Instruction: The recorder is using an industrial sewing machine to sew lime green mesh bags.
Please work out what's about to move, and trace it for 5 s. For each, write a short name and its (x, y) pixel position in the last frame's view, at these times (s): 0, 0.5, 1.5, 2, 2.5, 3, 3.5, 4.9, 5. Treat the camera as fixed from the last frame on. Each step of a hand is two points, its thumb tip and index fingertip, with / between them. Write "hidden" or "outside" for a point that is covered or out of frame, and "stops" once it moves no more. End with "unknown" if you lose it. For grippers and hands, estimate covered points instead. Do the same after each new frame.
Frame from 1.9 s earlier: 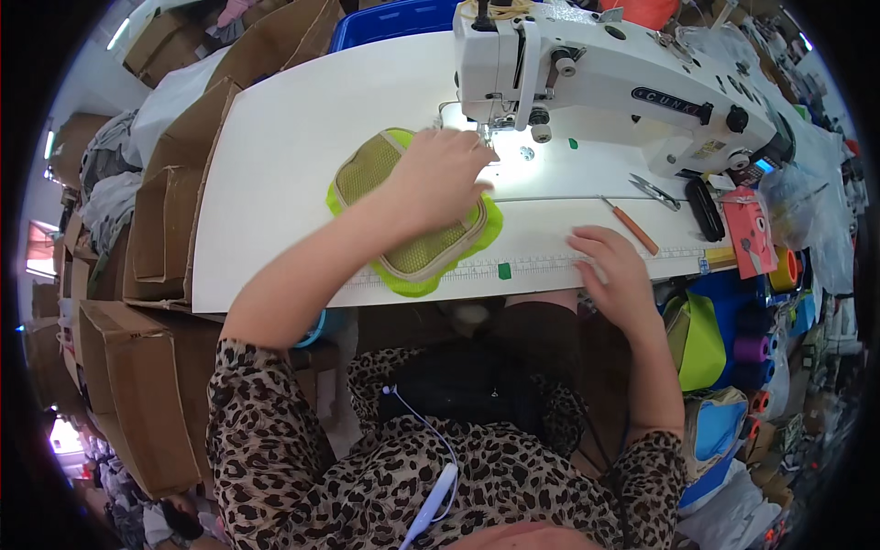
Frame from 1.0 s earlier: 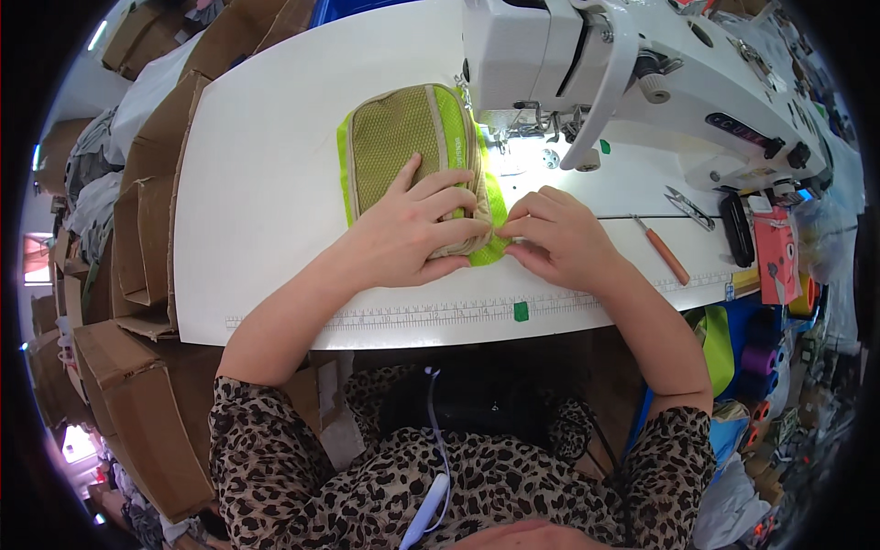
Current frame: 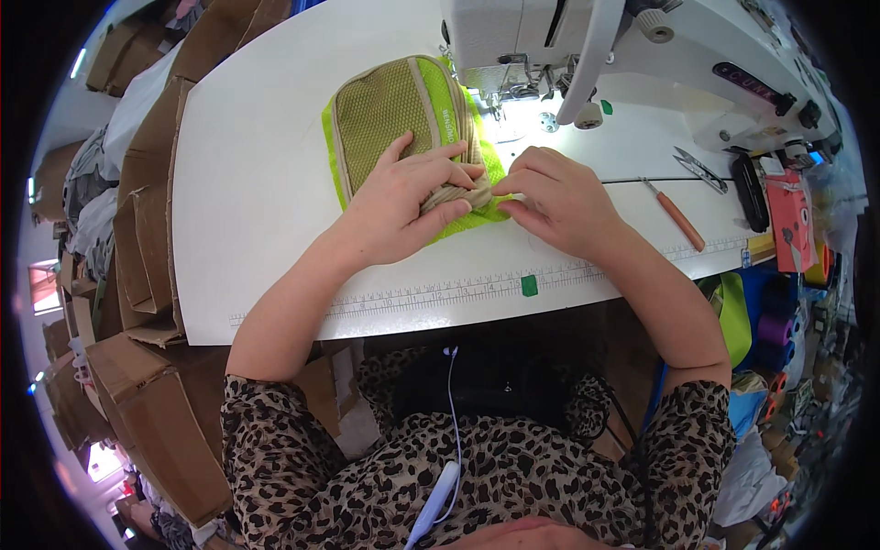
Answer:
lime green mesh bag: (415, 146) (414, 147) (422, 156) (422, 156) (416, 145) (410, 144) (412, 146) (415, 130) (418, 124)
left hand: (459, 207)/(463, 192) (467, 206)/(469, 184) (477, 203)/(467, 184) (481, 213)/(479, 190) (475, 200)/(477, 180) (479, 207)/(482, 190) (472, 217)/(480, 198) (471, 194)/(486, 168) (473, 187)/(486, 163)
right hand: (507, 210)/(508, 196) (498, 200)/(499, 191) (496, 198)/(506, 189) (504, 202)/(510, 191) (507, 191)/(514, 187) (505, 197)/(509, 189) (545, 216)/(513, 201) (547, 207)/(509, 190) (548, 201)/(511, 183)

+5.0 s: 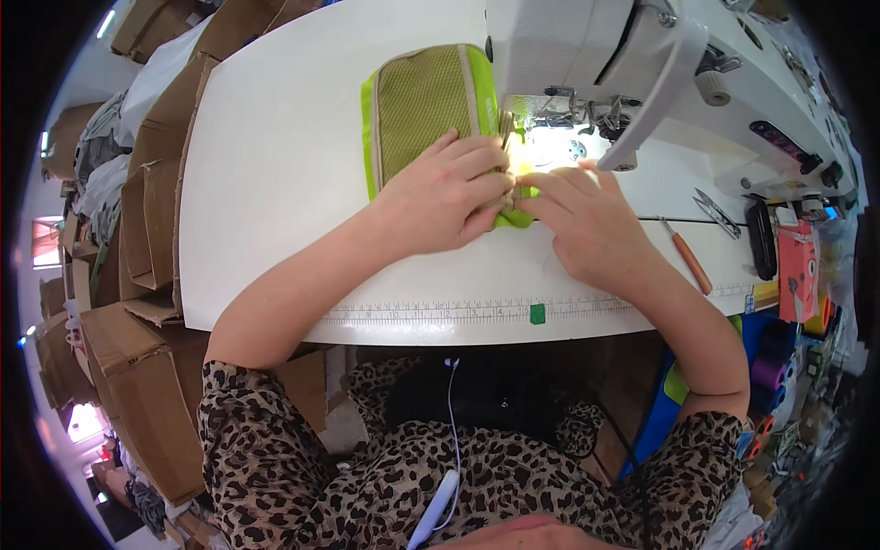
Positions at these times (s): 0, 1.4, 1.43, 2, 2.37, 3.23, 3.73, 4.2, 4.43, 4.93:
lime green mesh bag: (443, 136) (466, 114) (467, 113) (469, 112) (463, 112) (455, 114) stops
left hand: (491, 207)/(507, 184) (511, 182)/(517, 167) (512, 182)/(519, 167) (512, 174)/(521, 158) (511, 173)/(520, 159) (506, 176)/(511, 163) stops
right hand: (564, 228)/(529, 207) (570, 203)/(545, 183) (571, 202)/(545, 183) (582, 209)/(551, 185) (575, 206)/(545, 180) (570, 204)/(539, 176) (588, 189)/(558, 169) (565, 213)/(532, 197) (566, 221)/(533, 206) (567, 219)/(526, 198)

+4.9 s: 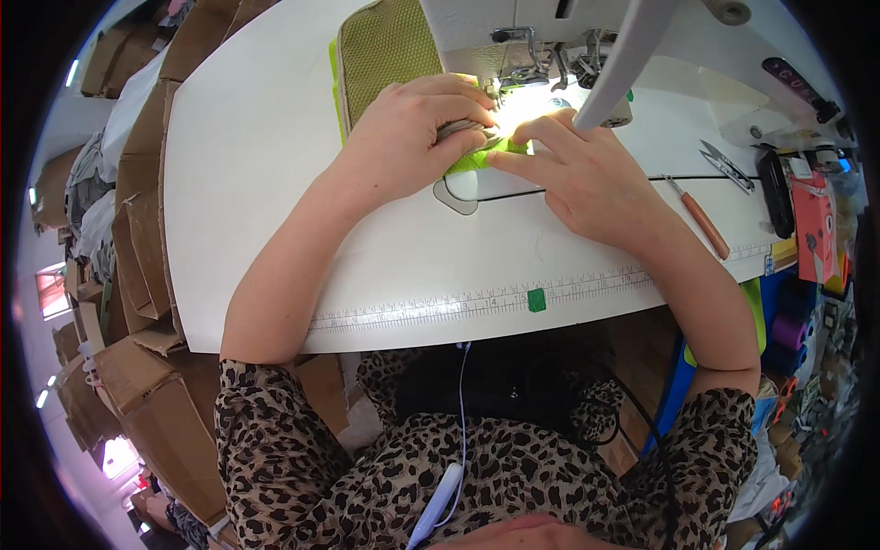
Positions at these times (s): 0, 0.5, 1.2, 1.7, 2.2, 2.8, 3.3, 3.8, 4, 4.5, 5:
left hand: (481, 139)/(480, 127) (480, 123)/(473, 115) (481, 137)/(475, 118) outside outside (478, 141)/(493, 120) (471, 117)/(483, 110) (482, 106)/(489, 103) stops
right hand: (554, 180)/(504, 161) (548, 171)/(516, 159) (563, 134)/(549, 124) (566, 135)/(552, 126) (537, 153)/(522, 137) (525, 205)/(502, 162) (531, 157)/(523, 138) (533, 122)/(528, 109) (524, 122)/(521, 108) (528, 124)/(538, 119) (516, 123)/(532, 113)

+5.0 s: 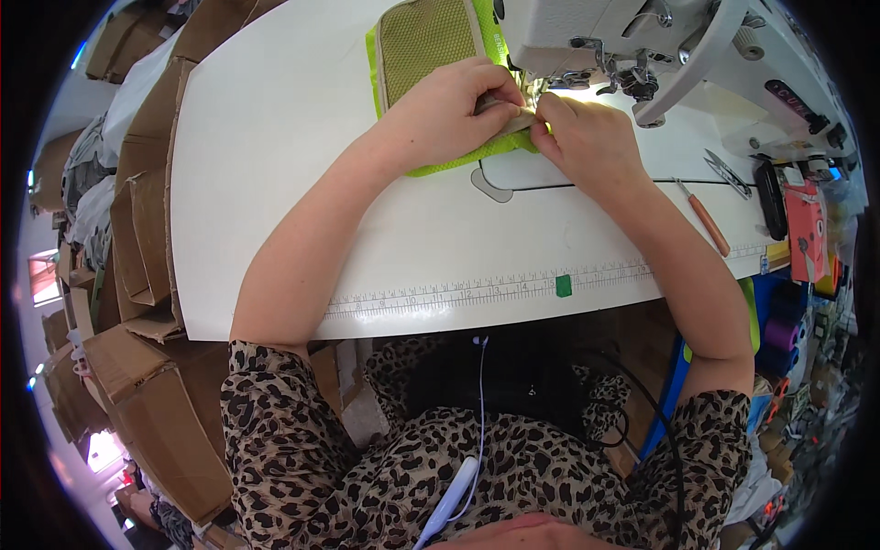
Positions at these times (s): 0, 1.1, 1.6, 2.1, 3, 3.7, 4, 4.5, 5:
left hand: (505, 110)/(507, 104) (514, 144)/(523, 133) (514, 145)/(519, 132) (516, 140)/(515, 130) (514, 140)/(516, 130) (505, 137)/(509, 128) (506, 134)/(507, 125) (510, 139)/(511, 128) (508, 138)/(516, 126)
right hand: (533, 123)/(549, 114) (575, 150)/(566, 145) (590, 156)/(552, 126) (587, 159)/(547, 130) (584, 153)/(551, 132) (584, 153)/(549, 134) (574, 152)/(535, 130) (559, 127)/(551, 114) (546, 123)/(548, 117)

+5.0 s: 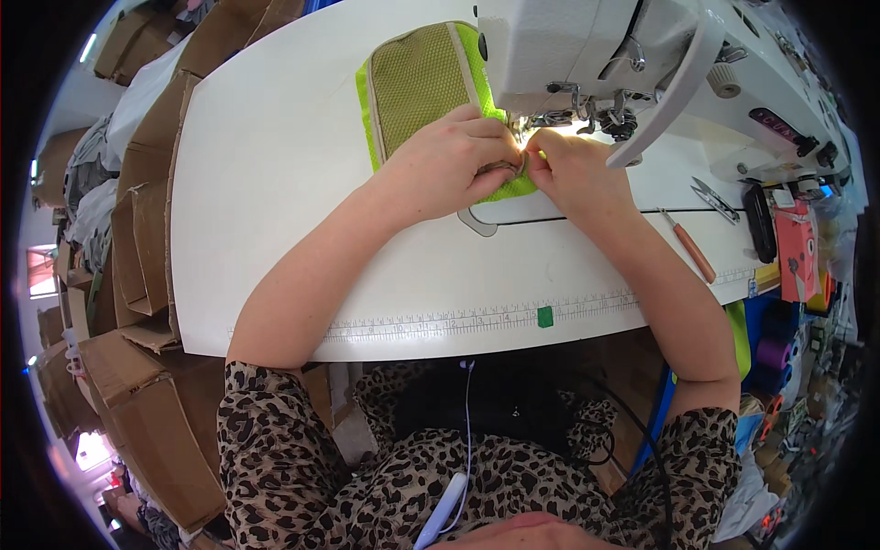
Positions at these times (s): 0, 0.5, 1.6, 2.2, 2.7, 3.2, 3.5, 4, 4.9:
right hand: (539, 159)/(541, 152) (541, 154)/(542, 148) (559, 174)/(558, 168) (559, 180)/(532, 166) (561, 177)/(537, 161) (565, 178)/(537, 168) (564, 175)/(539, 165) (565, 201)/(530, 195) (576, 182)/(541, 168)

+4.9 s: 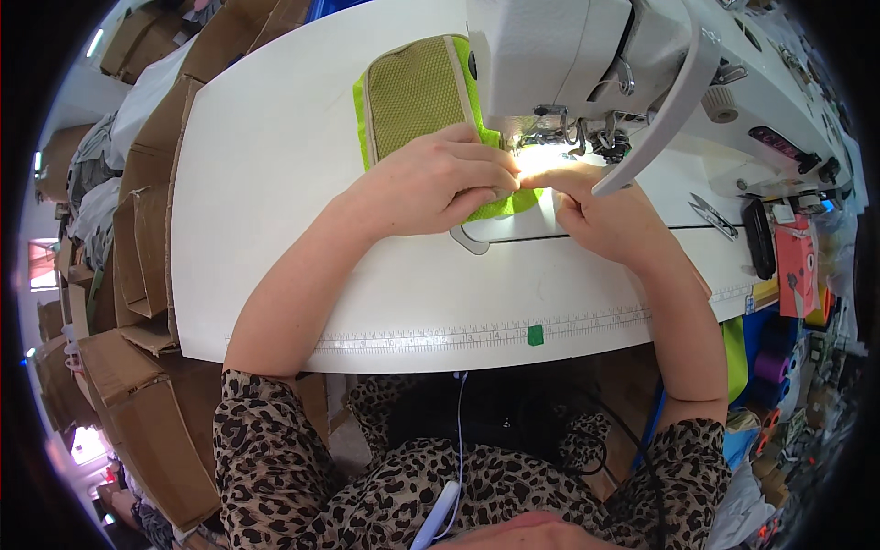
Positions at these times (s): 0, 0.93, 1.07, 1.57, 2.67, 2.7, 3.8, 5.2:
left hand: (492, 198)/(505, 188) (488, 188)/(502, 180) (490, 186)/(501, 178) (493, 179)/(503, 171) (489, 174)/(493, 160) (488, 173)/(493, 159) (502, 169)/(496, 158) (502, 174)/(500, 164)

